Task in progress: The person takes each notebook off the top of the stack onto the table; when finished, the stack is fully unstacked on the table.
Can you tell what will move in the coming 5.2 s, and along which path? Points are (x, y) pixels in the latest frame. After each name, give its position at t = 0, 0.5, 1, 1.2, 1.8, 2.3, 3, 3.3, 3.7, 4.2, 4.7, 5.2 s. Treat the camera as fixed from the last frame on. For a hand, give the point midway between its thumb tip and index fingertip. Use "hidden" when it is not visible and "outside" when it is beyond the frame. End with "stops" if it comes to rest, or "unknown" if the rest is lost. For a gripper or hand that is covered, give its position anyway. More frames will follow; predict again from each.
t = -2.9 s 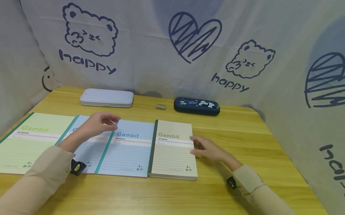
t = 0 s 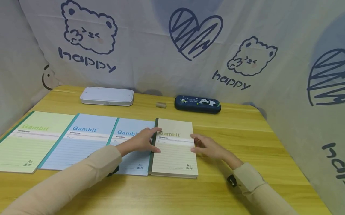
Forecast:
beige Gambit notebook: (174, 146) (172, 146) (167, 147) (162, 148) (157, 147) (151, 148) (139, 166) (128, 179) (117, 181) (95, 190) (62, 196) (36, 202)
left hand: (161, 138) (158, 137) (154, 139) (152, 139) (148, 141) (143, 139) (131, 154) (123, 164) (119, 154) (103, 161) (77, 165) (56, 170)

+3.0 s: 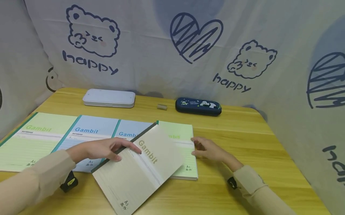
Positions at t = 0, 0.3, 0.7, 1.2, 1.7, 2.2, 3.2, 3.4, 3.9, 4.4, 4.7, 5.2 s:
beige Gambit notebook: (140, 167) (129, 179) (118, 181) (97, 189) (64, 196) (39, 201) (20, 204) (19, 204) (25, 202) stops
left hand: (132, 155) (124, 164) (121, 155) (104, 161) (79, 165) (58, 170) (41, 175) (40, 173) (45, 164) (78, 147) (96, 141) (125, 136)

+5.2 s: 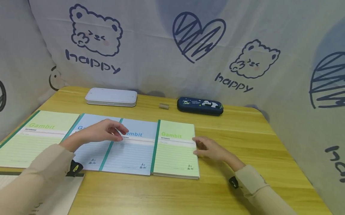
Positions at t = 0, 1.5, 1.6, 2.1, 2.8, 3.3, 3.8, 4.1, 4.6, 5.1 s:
green Gambit notebook: (175, 148) (175, 148) (175, 148) (175, 147) (174, 146) (167, 147) (163, 143) (161, 141) (153, 151) (143, 166)
left hand: (127, 135) (161, 137) (162, 137) (163, 139) (162, 136) (157, 139) (154, 135) (151, 133) (143, 138) (138, 151)

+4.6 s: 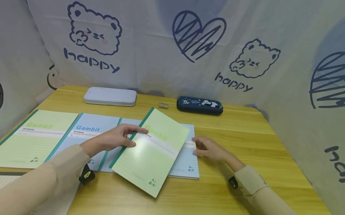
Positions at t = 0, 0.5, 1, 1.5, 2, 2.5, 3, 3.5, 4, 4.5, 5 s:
green Gambit notebook: (152, 150) (142, 166) (138, 182) (128, 195) (117, 201) stops
left hand: (143, 138) (137, 151) (138, 165) (131, 174) (125, 178) (128, 176) (128, 175) (135, 161) (145, 148) (151, 147) (154, 145)

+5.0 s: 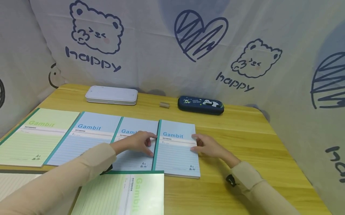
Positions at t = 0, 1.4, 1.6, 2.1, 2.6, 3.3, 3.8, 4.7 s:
blue Gambit notebook: (176, 148) (178, 146) (183, 143) (198, 142) (217, 141) (218, 148) (217, 150) (214, 151)
right hand: (190, 140) (193, 134) (197, 132) (211, 130) (226, 130) (227, 136) (226, 139) (226, 139)

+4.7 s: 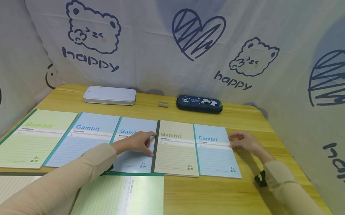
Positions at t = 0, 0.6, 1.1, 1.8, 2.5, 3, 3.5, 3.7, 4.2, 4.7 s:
right hand: (225, 138) (213, 130) (199, 127) (184, 127) (182, 126) (182, 124) (185, 120) (185, 121) (183, 128) (188, 128)

